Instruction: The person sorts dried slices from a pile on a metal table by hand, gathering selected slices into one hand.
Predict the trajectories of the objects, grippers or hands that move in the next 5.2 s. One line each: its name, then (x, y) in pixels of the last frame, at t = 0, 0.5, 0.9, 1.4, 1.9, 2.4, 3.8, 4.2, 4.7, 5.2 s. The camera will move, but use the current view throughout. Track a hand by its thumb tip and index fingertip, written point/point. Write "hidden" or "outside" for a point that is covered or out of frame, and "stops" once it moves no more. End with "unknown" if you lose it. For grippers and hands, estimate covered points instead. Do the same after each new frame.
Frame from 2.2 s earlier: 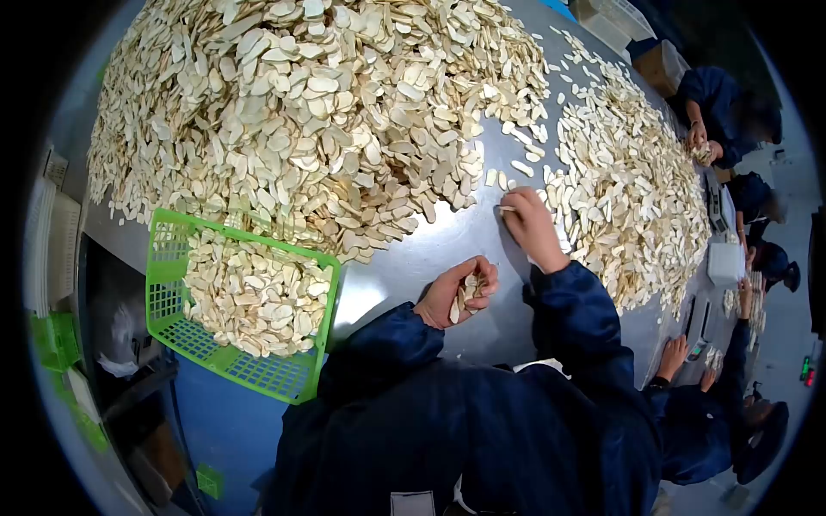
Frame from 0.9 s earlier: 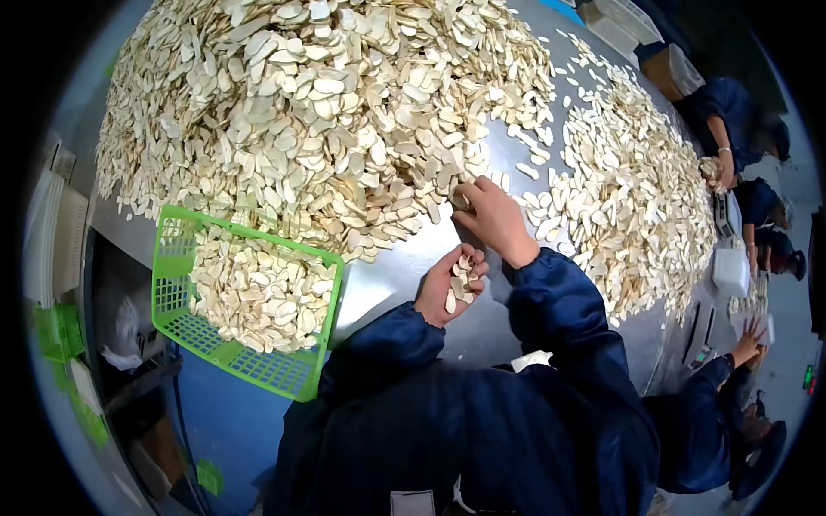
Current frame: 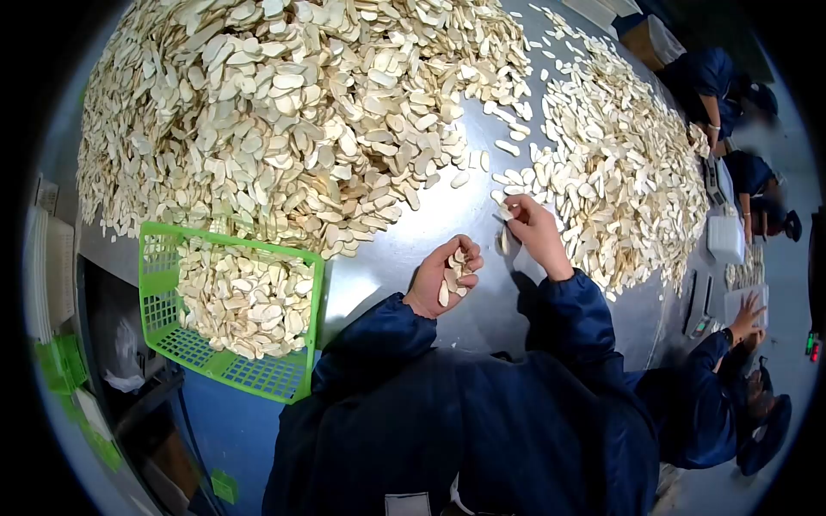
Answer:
handful of dried slices: (453, 276) (448, 267) (448, 272) (451, 269) (450, 270) (452, 271) (453, 271) (456, 276) (456, 284) (426, 291)
pale oval dried slice: (460, 179) (460, 179) (460, 179) (477, 154) hidden hidden hidden hidden hidden hidden
left hand: (459, 240)/(464, 247) (444, 234)/(454, 232) (451, 235)/(455, 243) (451, 234)/(458, 238) (450, 236)/(457, 240) (451, 236)/(460, 241) (452, 236)/(460, 241) (459, 240)/(468, 247) (460, 252)/(468, 255) (422, 258)/(427, 256)
right hand: (511, 221)/(509, 208) (509, 324)/(492, 315) (521, 190)/(519, 183) (482, 162)/(489, 161) (448, 153)/(437, 138) (497, 165)/(501, 164) (532, 179)/(516, 158) (536, 175)/(527, 169) (506, 198)/(503, 184) (501, 194)/(497, 184)

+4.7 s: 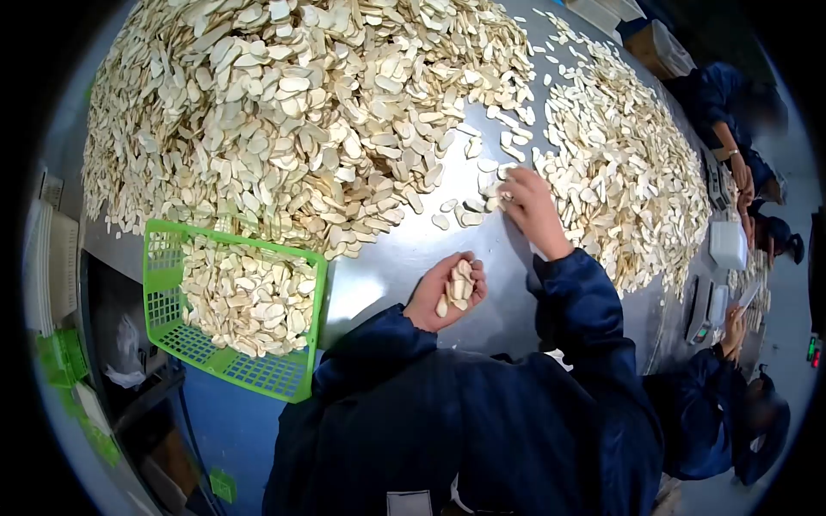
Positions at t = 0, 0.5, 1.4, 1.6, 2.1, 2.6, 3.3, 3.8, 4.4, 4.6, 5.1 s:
handful of dried slices: (457, 286) (427, 292) (434, 318) (456, 275) (460, 232) (449, 227) (418, 225) (420, 226) stops
cluster of dried slices: (475, 206) (476, 207) (569, 158) (625, 159) hidden hidden hidden hidden hidden hidden hidden
batch of dried slices: hidden hidden hidden (512, 96) (505, 75) (511, 167) (511, 167) (511, 167) hidden hidden hidden
left hand: (461, 254)/(469, 258) (424, 260)/(429, 258) (436, 289)/(451, 298) (456, 246)/(473, 251) (451, 206)/(463, 203) (437, 201)/(446, 201) (401, 200)/(410, 199) (404, 200)/(414, 200) (411, 199)/(420, 199) stops
right hand: (508, 202)/(505, 188) (503, 198)/(499, 188) (548, 174)/(552, 163) (610, 179)/(614, 164) (503, 86)/(495, 66) (553, 140)/(534, 131) (530, 174)/(531, 168) (499, 160)/(497, 161) (489, 156)/(482, 149) (473, 149)/(469, 147) (541, 130)/(533, 130)

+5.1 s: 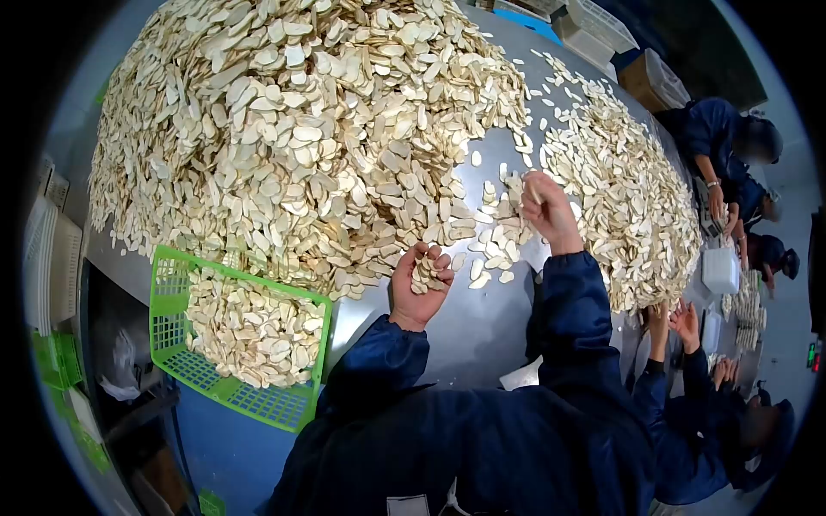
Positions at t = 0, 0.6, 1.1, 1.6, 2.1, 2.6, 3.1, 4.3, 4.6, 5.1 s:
handful of dried slices: (426, 275) (430, 275) (434, 270) (435, 275) (436, 270) (443, 285) (436, 280) (418, 272) stops
left hand: (413, 248)/(421, 249) (419, 248)/(426, 250) (418, 248)/(428, 238) (422, 249)/(430, 248) (422, 247)/(432, 236) (432, 258)/(440, 262) (427, 253)/(434, 251) (401, 248)/(411, 242) stops
right hand: (536, 180)/(528, 180) (488, 189)/(496, 192) (446, 203)/(451, 188) (438, 198)/(439, 188) (470, 220)/(467, 217) (455, 210)/(444, 194) (489, 211)/(495, 209) (473, 249)/(475, 244) (504, 226)/(506, 228) (463, 220)/(465, 212)

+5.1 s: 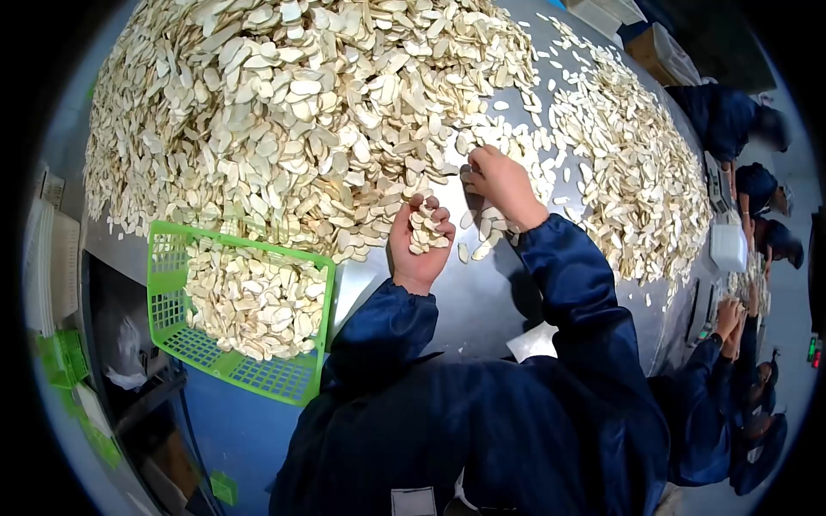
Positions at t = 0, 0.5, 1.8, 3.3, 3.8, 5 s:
handful of dried slices: (426, 228) (425, 228) (457, 244) (436, 233) stops
pale oval dried slice: hidden hidden (519, 239) (495, 211) hidden hidden
pale oval dried slice: (463, 253) (463, 253) (463, 253) (463, 253) (490, 233) hidden
left hand: (407, 204)/(416, 200) (404, 205)/(414, 200) (446, 216)/(460, 210) (420, 208)/(431, 201) (411, 205)/(420, 199) (421, 208)/(429, 200)
right hand: (472, 176)/(473, 169) (483, 257)/(480, 245) (546, 221)/(549, 223) (507, 216)/(507, 214) (489, 237)/(496, 234) (512, 226)/(511, 219)

